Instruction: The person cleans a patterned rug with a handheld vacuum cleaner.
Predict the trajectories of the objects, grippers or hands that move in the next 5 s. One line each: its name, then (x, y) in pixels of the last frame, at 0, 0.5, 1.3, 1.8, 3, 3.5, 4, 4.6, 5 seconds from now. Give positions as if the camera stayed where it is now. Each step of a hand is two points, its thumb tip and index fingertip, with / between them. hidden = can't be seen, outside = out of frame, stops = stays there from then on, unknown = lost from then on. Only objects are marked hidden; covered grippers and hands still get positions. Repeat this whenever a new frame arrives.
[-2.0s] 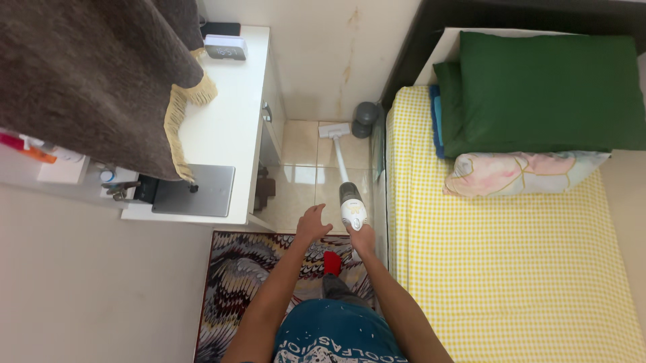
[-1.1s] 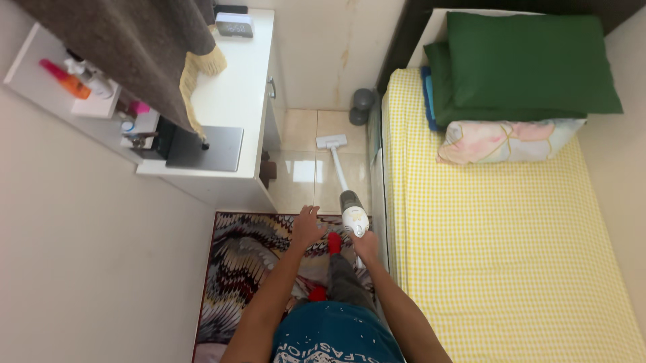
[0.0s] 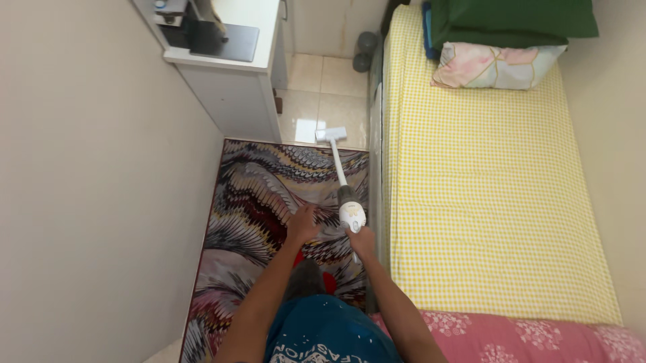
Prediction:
white handheld stick vacuum cleaner: (346, 195) (338, 211) (334, 171) (334, 130) (329, 90) (325, 123) (319, 158) (300, 196) (297, 195)
left hand: (321, 226)/(312, 206) (299, 245)/(291, 228) (306, 197)/(298, 179) (314, 152)/(309, 135) (307, 115)/(303, 103) (302, 151)/(295, 135) (290, 188)/(283, 172) (265, 231)/(259, 211) (268, 223)/(260, 206)
right hand: (345, 226)/(352, 231) (337, 245)/(340, 251) (333, 201)/(338, 209) (334, 158)/(337, 165) (327, 114)/(331, 124) (324, 149)/(328, 158) (318, 189)/(323, 197) (298, 231)/(302, 239) (296, 230)/(298, 236)

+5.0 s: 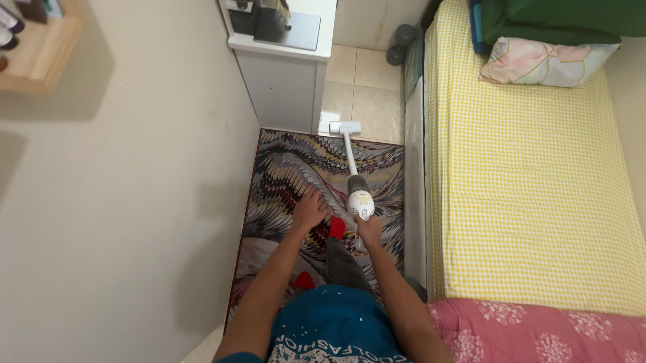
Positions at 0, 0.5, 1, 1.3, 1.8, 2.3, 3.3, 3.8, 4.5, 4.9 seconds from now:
white handheld stick vacuum cleaner: (356, 184) (362, 136) (361, 105) (359, 91) (355, 75) (355, 83) (357, 142) (356, 169) (355, 217) (364, 243)
left hand: (329, 209)/(319, 193) (336, 156)/(330, 140) (343, 123)/(339, 109) (346, 101)/(343, 88) (345, 83)/(343, 70) (339, 95)/(336, 82) (344, 164)/(339, 153) (338, 204)/(331, 195) (336, 234)/(331, 219) (345, 267)/(336, 254)
right hand: (355, 217)/(357, 224) (363, 166)/(367, 172) (362, 132)/(365, 140) (358, 115)/(361, 122) (353, 98)/(356, 107) (352, 105)/(357, 113) (356, 173)/(359, 182) (355, 203)/(359, 214) (356, 257)/(359, 267) (371, 279)/(365, 291)

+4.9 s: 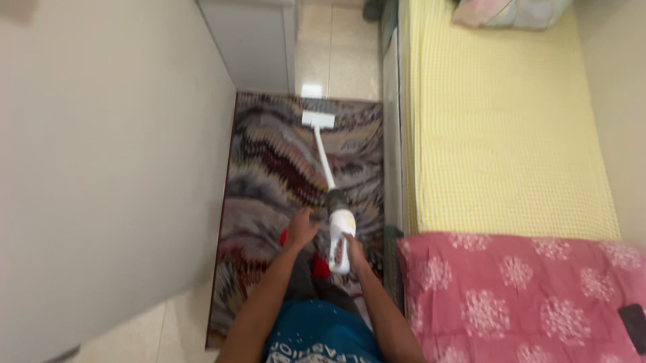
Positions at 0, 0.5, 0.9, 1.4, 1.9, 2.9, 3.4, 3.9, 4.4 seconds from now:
white handheld stick vacuum cleaner: (337, 200) (323, 235) (297, 250) (303, 233) (317, 185) (305, 200) (276, 244) (276, 244) (289, 191)
left hand: (319, 223)/(311, 211) (303, 263)/(297, 250) (282, 287)/(277, 273) (285, 263)/(279, 250) (303, 212)/(297, 198) (291, 226)/(284, 215) (259, 272)/(255, 259) (259, 269)/(254, 256) (278, 220)/(270, 209)
right hand: (343, 233)/(338, 244) (334, 268)/(328, 283) (293, 291)/(293, 292) (297, 277)/(298, 279) (315, 226)/(316, 227) (297, 243)/(298, 246) (265, 292)/(267, 295) (266, 296)/(268, 297) (281, 233)/(282, 234)

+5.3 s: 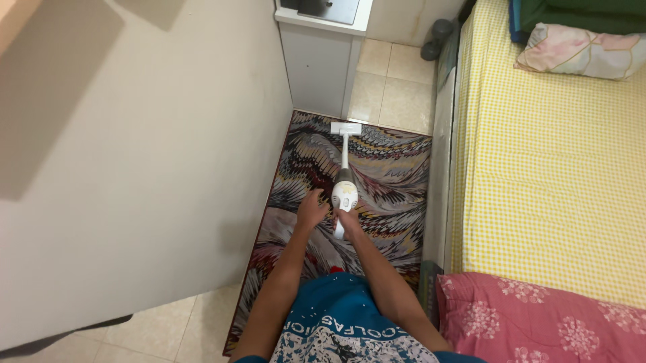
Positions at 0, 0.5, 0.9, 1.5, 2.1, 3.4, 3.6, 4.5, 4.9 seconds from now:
white handheld stick vacuum cleaner: (345, 175) (328, 222) (299, 266) (294, 257) (316, 185) (298, 228) (289, 249) (282, 250) (281, 210)
left hand: (326, 205)/(321, 190) (308, 249)/(302, 232) (280, 287)/(275, 269) (273, 284)/(270, 265) (292, 218)/(287, 201) (273, 249)/(272, 234) (269, 268)/(267, 253) (267, 276)/(265, 262) (269, 229)/(268, 216)
right hand: (333, 213)/(335, 214) (315, 262)/(317, 264) (285, 315)/(284, 315) (282, 306)/(282, 307) (310, 219)/(310, 221) (283, 269)/(286, 271) (276, 293)/(275, 289) (273, 296)/(273, 297) (269, 247)/(270, 248)

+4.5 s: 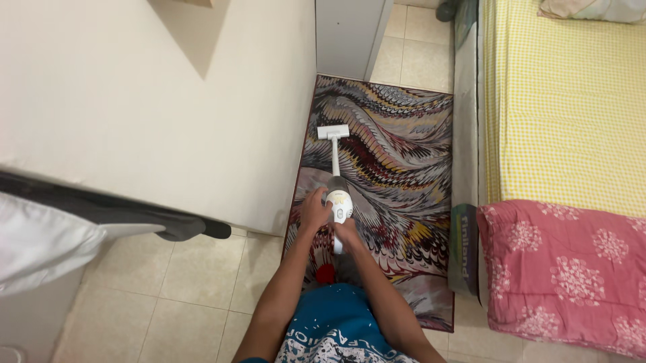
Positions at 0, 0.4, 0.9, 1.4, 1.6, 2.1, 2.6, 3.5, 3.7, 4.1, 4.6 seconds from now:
white handheld stick vacuum cleaner: (337, 184) (334, 146) (333, 110) (334, 106) (332, 116) (316, 162) (309, 201) (326, 223) (332, 202) (341, 167) (351, 125)
left hand: (329, 202)/(326, 189) (326, 163)/(324, 152) (323, 126)/(321, 117) (317, 127)/(315, 119) (315, 134)/(313, 126) (302, 173)/(302, 165) (293, 215)/(293, 205) (311, 238)/(311, 228) (313, 219)/(311, 209) (324, 181)/(321, 174) (331, 139)/(329, 133)
right hand: (330, 226)/(330, 227) (325, 181)/(325, 182) (323, 144)/(322, 145) (321, 138)/(321, 140) (321, 152)/(321, 154) (303, 201)/(302, 202) (298, 247)/(298, 250) (317, 273)/(317, 276) (323, 249)/(323, 251) (335, 204)/(335, 207) (343, 160)/(344, 163)

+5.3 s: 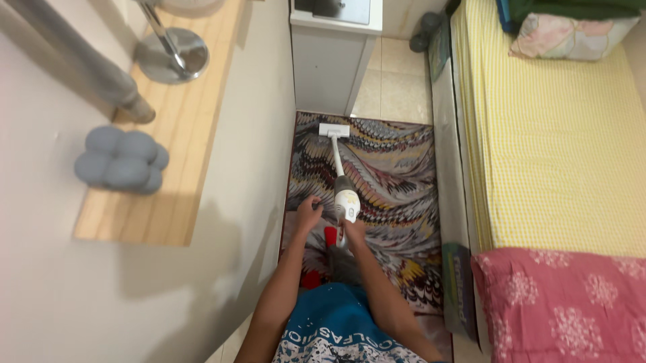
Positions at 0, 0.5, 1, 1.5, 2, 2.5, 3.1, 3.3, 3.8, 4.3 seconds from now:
white handheld stick vacuum cleaner: (343, 184) (354, 225) (376, 277) (384, 287) (386, 281) (387, 235) (384, 181) (382, 182) (392, 203) (409, 240)
left hand: (322, 203)/(320, 197) (335, 250)/(330, 242) (363, 295)/(359, 283) (369, 307)/(364, 297) (371, 301)/(367, 291) (373, 254)/(369, 244) (362, 199)/(358, 191) (360, 210)/(355, 202) (373, 227)/(368, 220) (394, 267)/(388, 259)
right hand: (340, 222)/(340, 226) (352, 269)/(354, 274) (378, 330)/(379, 330) (384, 338)/(383, 340) (383, 329)/(382, 334) (384, 279)/(385, 283) (379, 216)/(382, 221) (378, 217)/(380, 222) (387, 238)/(393, 243) (407, 285)/(410, 290)

